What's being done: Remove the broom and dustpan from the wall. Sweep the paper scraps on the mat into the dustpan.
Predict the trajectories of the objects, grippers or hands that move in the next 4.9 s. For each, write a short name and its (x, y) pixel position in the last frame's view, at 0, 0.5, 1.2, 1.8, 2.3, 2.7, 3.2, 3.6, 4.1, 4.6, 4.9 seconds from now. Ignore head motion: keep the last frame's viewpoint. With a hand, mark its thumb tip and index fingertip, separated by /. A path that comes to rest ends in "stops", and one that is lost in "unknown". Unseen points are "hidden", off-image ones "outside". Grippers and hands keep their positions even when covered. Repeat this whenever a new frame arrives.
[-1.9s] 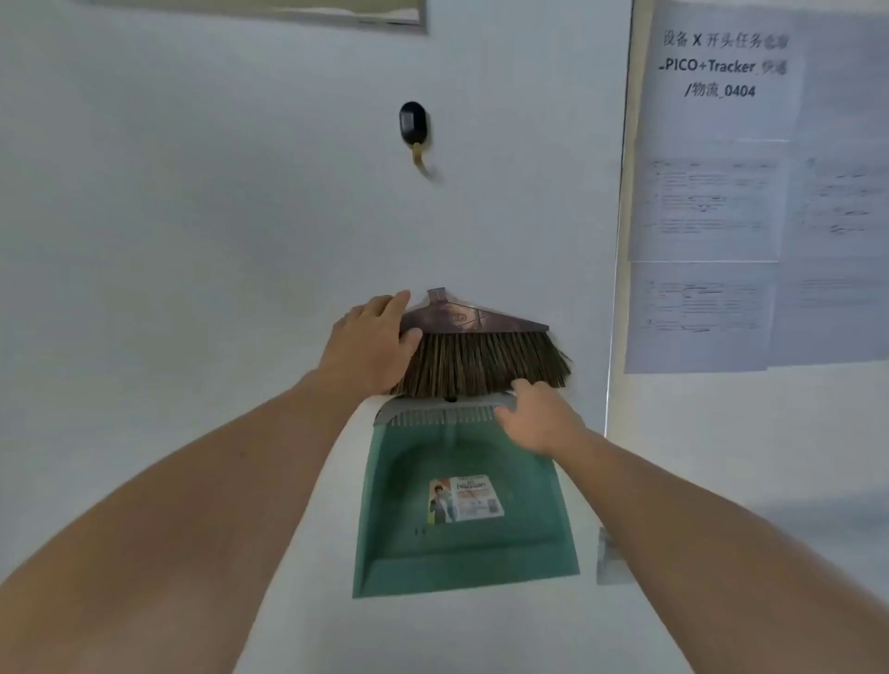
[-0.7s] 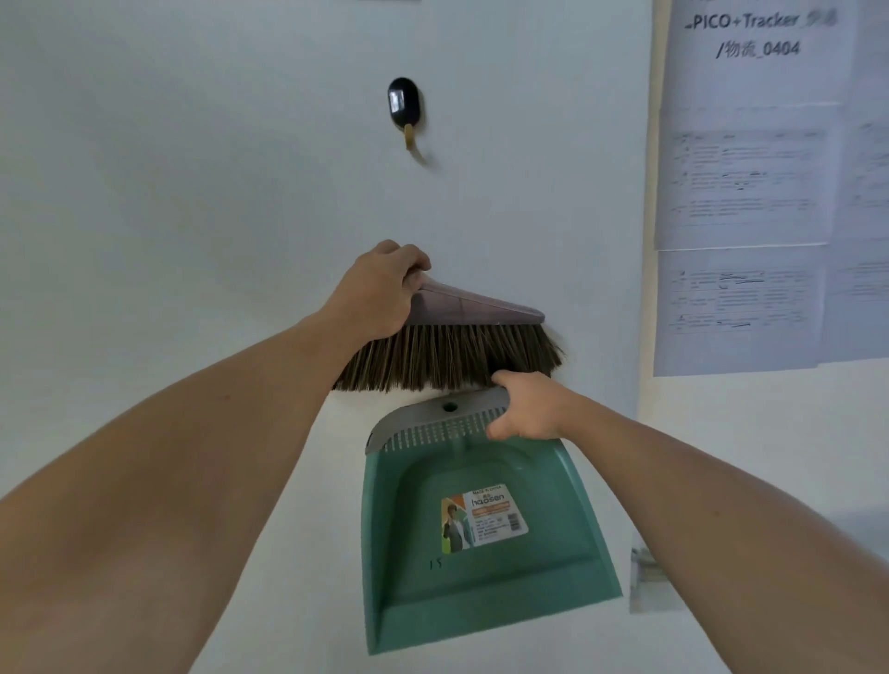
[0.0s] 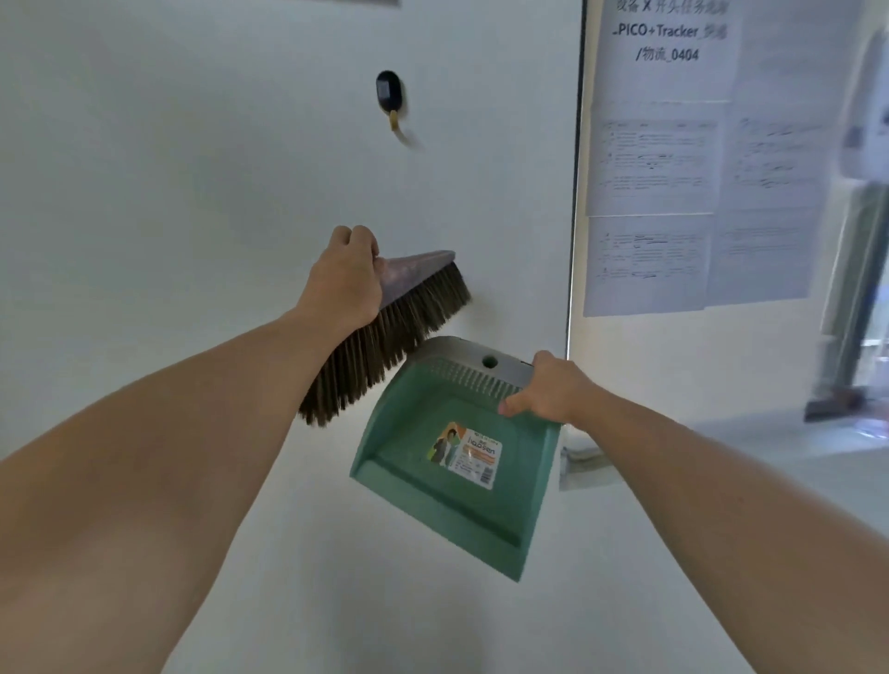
broom head with brown bristles: (381, 322) (410, 430) outside outside outside outside outside outside outside outside outside
green dustpan: (463, 452) (549, 534) outside outside outside outside outside outside outside outside outside
left hand: (375, 256)/(373, 252) (416, 337)/(409, 340) outside outside outside outside outside outside outside outside outside
right hand: (492, 411)/(524, 378) (582, 459)/(603, 483) outside outside outside outside outside outside outside outside outside

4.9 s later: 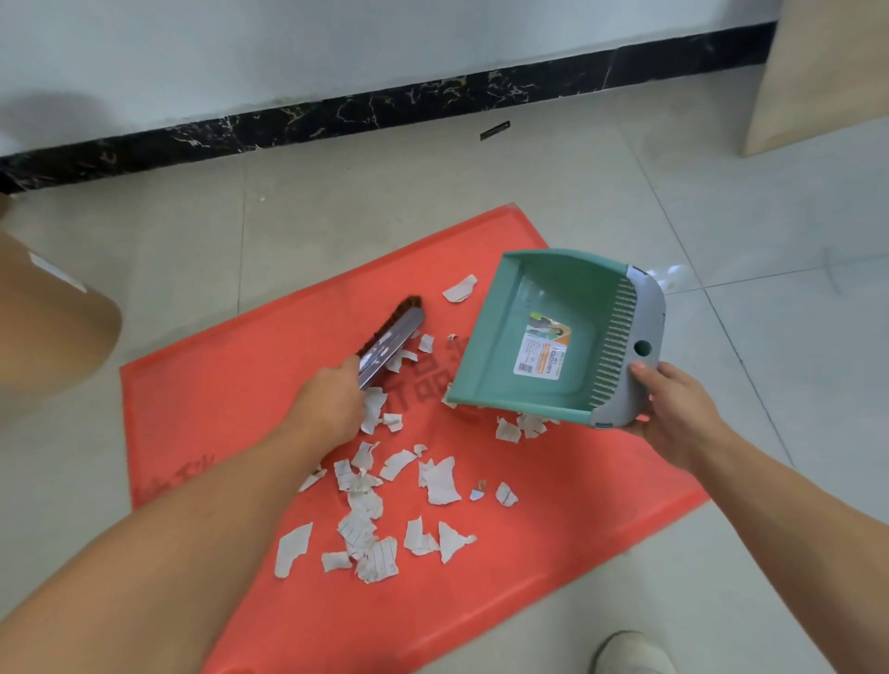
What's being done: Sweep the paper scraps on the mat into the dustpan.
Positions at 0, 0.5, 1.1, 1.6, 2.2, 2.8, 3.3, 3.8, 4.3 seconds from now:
broom head with brown bristles: (364, 375) (393, 297) (424, 347) (392, 336) (391, 351) (397, 354) (412, 302) (407, 292) (403, 360)
green dustpan: (558, 339) (586, 355) (616, 319) (592, 271) (609, 254) (599, 282) (603, 279) (604, 274) (618, 259)
white paper scraps: (396, 466) (410, 450) (423, 454) (415, 458) (417, 468) (414, 456) (416, 452) (414, 454) (411, 470)
left hand: (356, 385)/(356, 369) (385, 313)/(384, 293) (409, 357)/(421, 342) (372, 354)/(383, 335) (371, 367)/(383, 344) (371, 368)/(391, 346) (395, 310)/(410, 297) (386, 300)/(401, 286) (379, 363)/(402, 348)
right hand: (631, 368)/(619, 365) (662, 374)/(648, 372) (685, 316)/(673, 319) (638, 258)/(642, 267) (660, 252)/(657, 258) (648, 280)/(647, 291) (655, 285)/(652, 296) (649, 281)/(647, 292) (675, 262)/(676, 274)

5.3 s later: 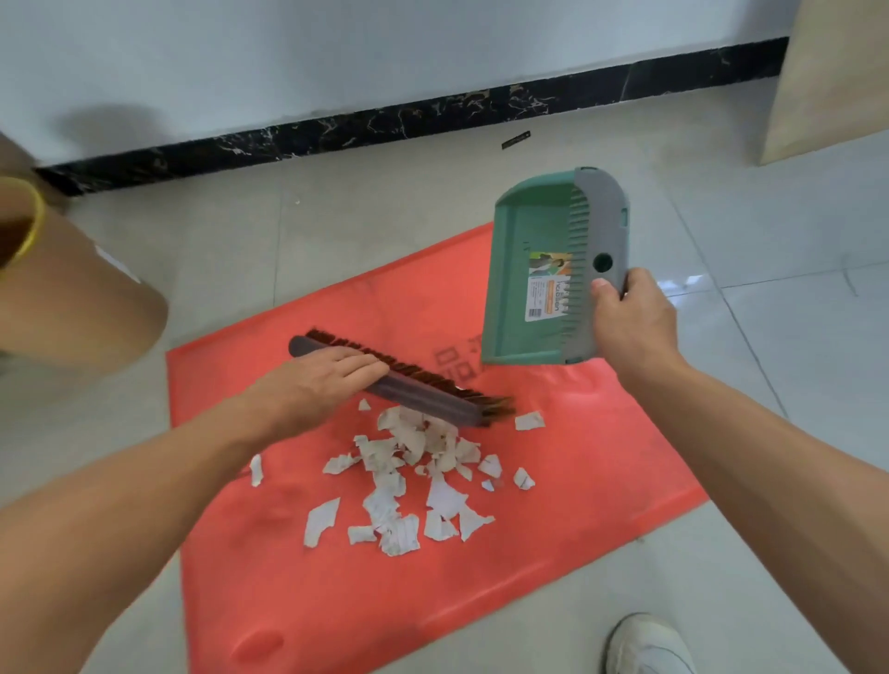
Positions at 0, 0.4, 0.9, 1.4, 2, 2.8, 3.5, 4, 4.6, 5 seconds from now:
broom head with brown bristles: (400, 385) (218, 399) (197, 462) (305, 500) (254, 504) (407, 468) (490, 467) (428, 468) (394, 457) (213, 476)
green dustpan: (554, 271) (463, 328) (486, 336) (492, 367) (522, 372) (555, 306) (509, 311) (501, 304) (505, 315) (519, 359)
white paper scraps: (414, 472) (411, 478) (411, 478) (405, 485) (411, 478) (411, 478) (391, 461) (369, 441) (367, 532) (375, 473)
left hand: (329, 381)/(381, 360) (183, 436)/(183, 408) (177, 493)/(161, 485) (301, 500)/(288, 499) (255, 498)/(230, 491) (375, 456)/(368, 443) (462, 442)/(451, 449) (439, 451)/(422, 437) (382, 443)/(372, 444) (195, 473)/(173, 484)
right hand: (604, 276)/(604, 287) (524, 325)/(516, 324) (555, 326)/(541, 321) (560, 348)/(546, 346) (594, 359)/(581, 359) (631, 326)/(617, 323) (586, 329)/(572, 319) (578, 326)/(564, 316) (582, 334)/(566, 325) (602, 360)/(585, 357)

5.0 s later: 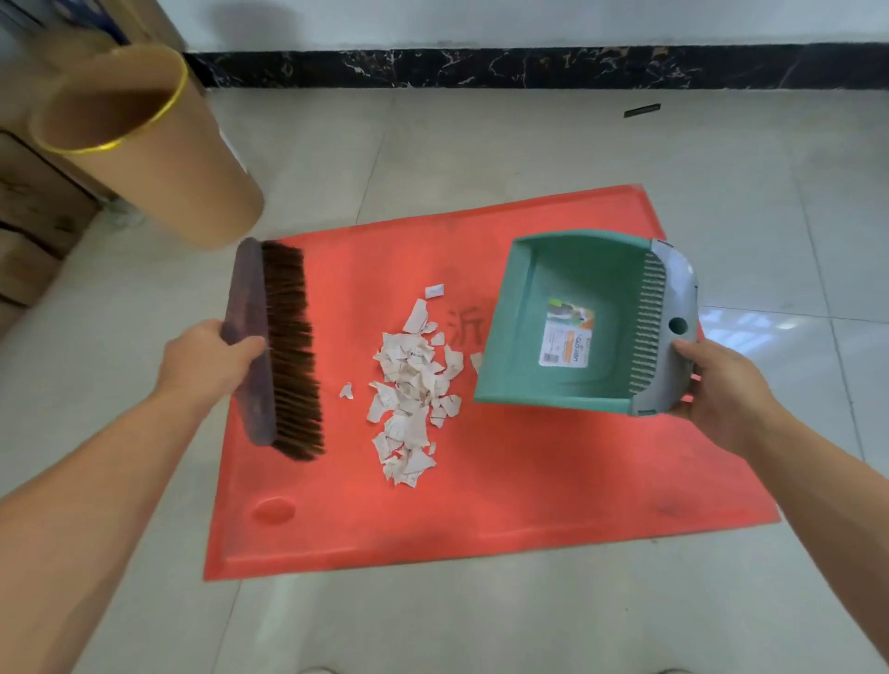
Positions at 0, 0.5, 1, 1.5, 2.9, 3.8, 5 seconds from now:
broom head with brown bristles: (274, 347) (330, 398) (401, 395) (345, 373) (424, 345) (447, 376) (482, 391)
green dustpan: (583, 324) (572, 370) (530, 373) (523, 373) (553, 385) (560, 387) (593, 424)
white paper scraps: (413, 393) (413, 393) (437, 390) (489, 386) (526, 389) (539, 399) (573, 432)
left hand: (261, 339)/(240, 344) (338, 388)/(319, 390) (404, 379)/(387, 376) (340, 362)/(312, 362) (406, 345)/(395, 336) (437, 360)/(418, 360) (472, 371)/(447, 368)
right hand: (674, 346)/(656, 338) (650, 378)/(637, 376) (599, 381)/(590, 381) (598, 380)/(594, 382) (615, 389)/(619, 397) (622, 395)/(625, 400) (660, 425)/(658, 428)

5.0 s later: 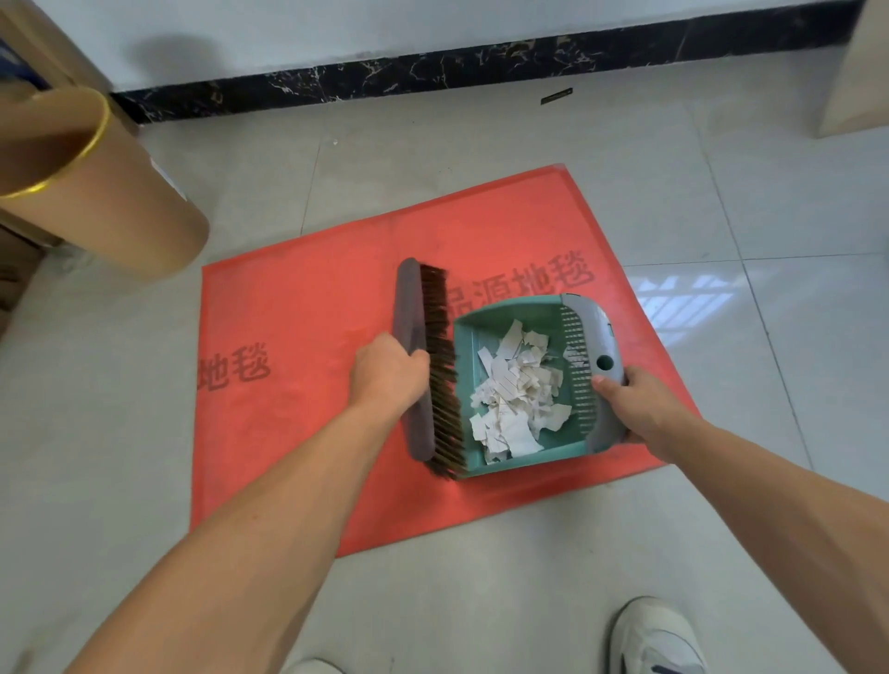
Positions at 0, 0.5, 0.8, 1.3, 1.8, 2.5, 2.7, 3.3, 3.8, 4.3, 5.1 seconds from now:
broom head with brown bristles: (426, 368) (357, 429) (397, 395) (397, 421) (393, 420) (414, 411) (403, 382) (348, 346) (279, 333) (368, 408) (354, 427)
green dustpan: (536, 385) (531, 388) (526, 384) (495, 382) (489, 382) (491, 379) (489, 367) (449, 343) (466, 346) (482, 366) (483, 367)
white paper scraps: (517, 395) (512, 396) (507, 393) (476, 393) (471, 392) (480, 394) (472, 378) (438, 354) (458, 357) (476, 375) (475, 375)
left hand: (413, 350)/(391, 352) (363, 412)/(343, 409) (386, 380)/(368, 381) (390, 402)/(373, 401) (385, 406)/(372, 404) (402, 401)/(389, 402) (388, 374)/(375, 378) (329, 338)/(311, 342) (262, 325)/(247, 329) (358, 394)/(346, 393) (349, 412)/(335, 411)
right hand: (593, 376)/(594, 379) (588, 383)/(590, 390) (583, 381)/(585, 388) (551, 378)/(555, 385) (542, 382)/(547, 387) (541, 382)/(539, 387) (543, 378)/(535, 380) (509, 352)/(502, 356) (527, 355)/(521, 357) (541, 371)/(539, 375) (541, 372)/(538, 376)

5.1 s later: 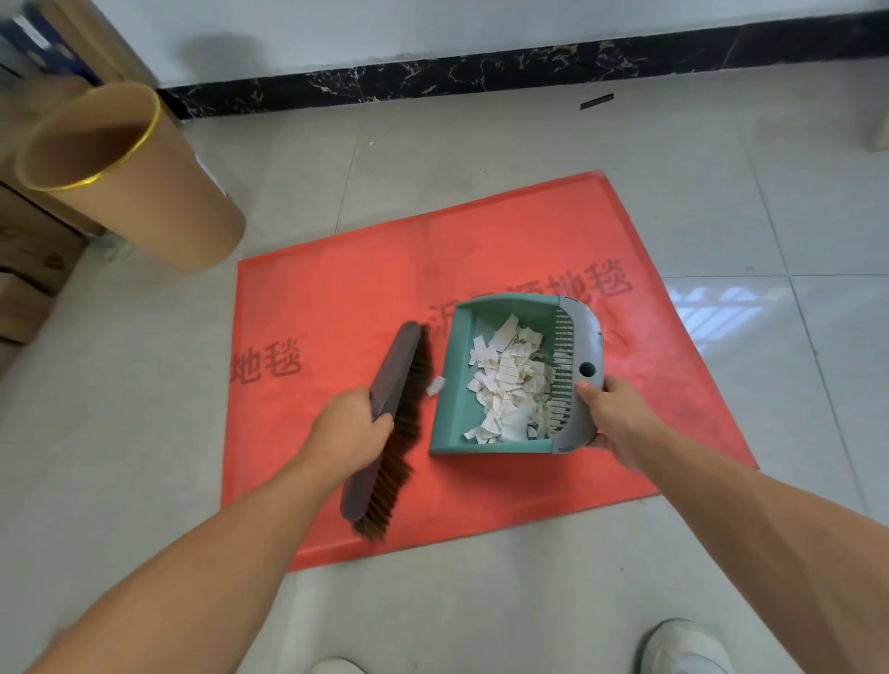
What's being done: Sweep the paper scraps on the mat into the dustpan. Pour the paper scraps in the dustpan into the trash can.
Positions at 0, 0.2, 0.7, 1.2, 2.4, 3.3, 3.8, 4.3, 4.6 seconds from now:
broom head with brown bristles: (388, 428) (385, 394) (396, 400) (195, 294) outside outside outside outside outside
green dustpan: (517, 374) (517, 375) (501, 369) (407, 275) outside (12, 62) (6, 44) outside outside
white paper scraps: (508, 382) (506, 383) (492, 378) (395, 289) outside outside outside outside outside
left hand: (383, 413)/(370, 411) (372, 381)/(359, 384) (386, 387)/(374, 388) (176, 282)/(162, 292) outside outside outside outside outside
right hand: (578, 382)/(573, 387) (578, 383)/(573, 387) (564, 379)/(557, 381) (492, 275)/(488, 286) outside (49, 35)/(45, 38) (32, 7)/(48, 34) (16, 10)/(13, 17) (15, 7)/(9, 16)

